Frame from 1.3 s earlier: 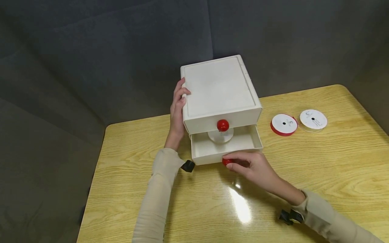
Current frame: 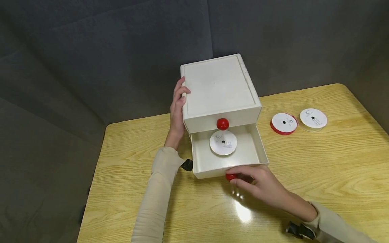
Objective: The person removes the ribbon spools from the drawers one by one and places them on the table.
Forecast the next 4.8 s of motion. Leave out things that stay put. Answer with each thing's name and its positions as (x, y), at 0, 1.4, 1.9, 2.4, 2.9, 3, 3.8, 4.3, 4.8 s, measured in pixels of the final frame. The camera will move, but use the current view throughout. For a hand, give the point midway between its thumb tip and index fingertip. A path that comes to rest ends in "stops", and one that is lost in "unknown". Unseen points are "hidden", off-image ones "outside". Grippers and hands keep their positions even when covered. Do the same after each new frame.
right hand: (228, 175) (231, 147) (229, 146) (224, 149) (223, 148) (223, 148) (225, 147) (230, 145) (234, 144)

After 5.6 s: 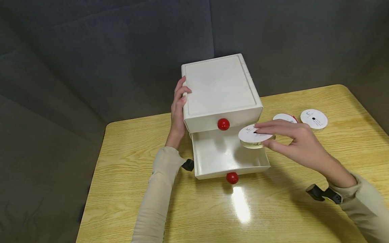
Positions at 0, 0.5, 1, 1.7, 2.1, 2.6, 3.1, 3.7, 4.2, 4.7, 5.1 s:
pale yellow ribbon spool: (255, 136) (277, 126) (284, 131) (291, 140) stops
right hand: (258, 138) (277, 131) (282, 134) (288, 141) (287, 144) (287, 147) (279, 145) (256, 173) (233, 179) (230, 175) (228, 164)

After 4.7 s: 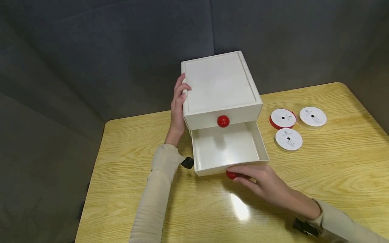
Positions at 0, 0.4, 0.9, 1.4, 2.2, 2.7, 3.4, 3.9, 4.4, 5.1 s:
white plastic drawer with red knob: (229, 152) (227, 146) (225, 141) (223, 136) (222, 134) stops
right hand: (230, 172) (228, 161) (224, 151) (223, 143) (222, 137) (221, 135) (221, 143) stops

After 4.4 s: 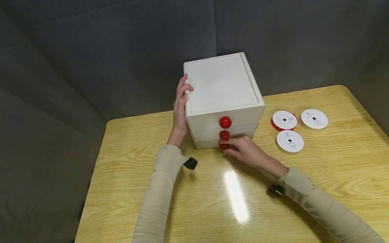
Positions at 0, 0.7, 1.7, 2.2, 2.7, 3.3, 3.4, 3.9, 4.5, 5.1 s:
white plastic drawer with red knob: (222, 143) (222, 143) (224, 149) (227, 154) (229, 158) stops
white ribbon spool: hidden hidden (231, 148) (231, 148) (231, 148) (231, 148) (231, 148) (231, 148) (216, 148) (214, 148)
right hand: (221, 147) (221, 146) (224, 157) (226, 166) (227, 173) (227, 182) (227, 181) (230, 171) (229, 155) (217, 152)

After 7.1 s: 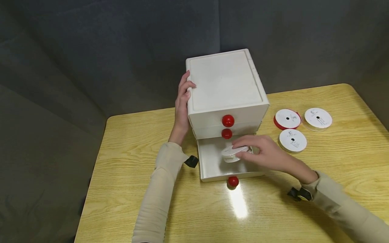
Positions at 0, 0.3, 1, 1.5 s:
white ribbon spool: (235, 153) (251, 147) (283, 133) (302, 127)
right hand: (234, 151) (249, 146) (278, 134) (296, 127)

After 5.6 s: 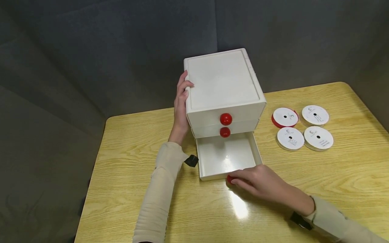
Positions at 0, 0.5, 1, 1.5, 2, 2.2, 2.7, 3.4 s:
white plastic drawer with red knob: (230, 157) (229, 156) (228, 154) (227, 151) (226, 147) (224, 144) (223, 142) (222, 141)
right hand: (229, 177) (225, 178) (227, 170) (228, 163) (225, 154) (224, 150) (224, 144) (223, 143)

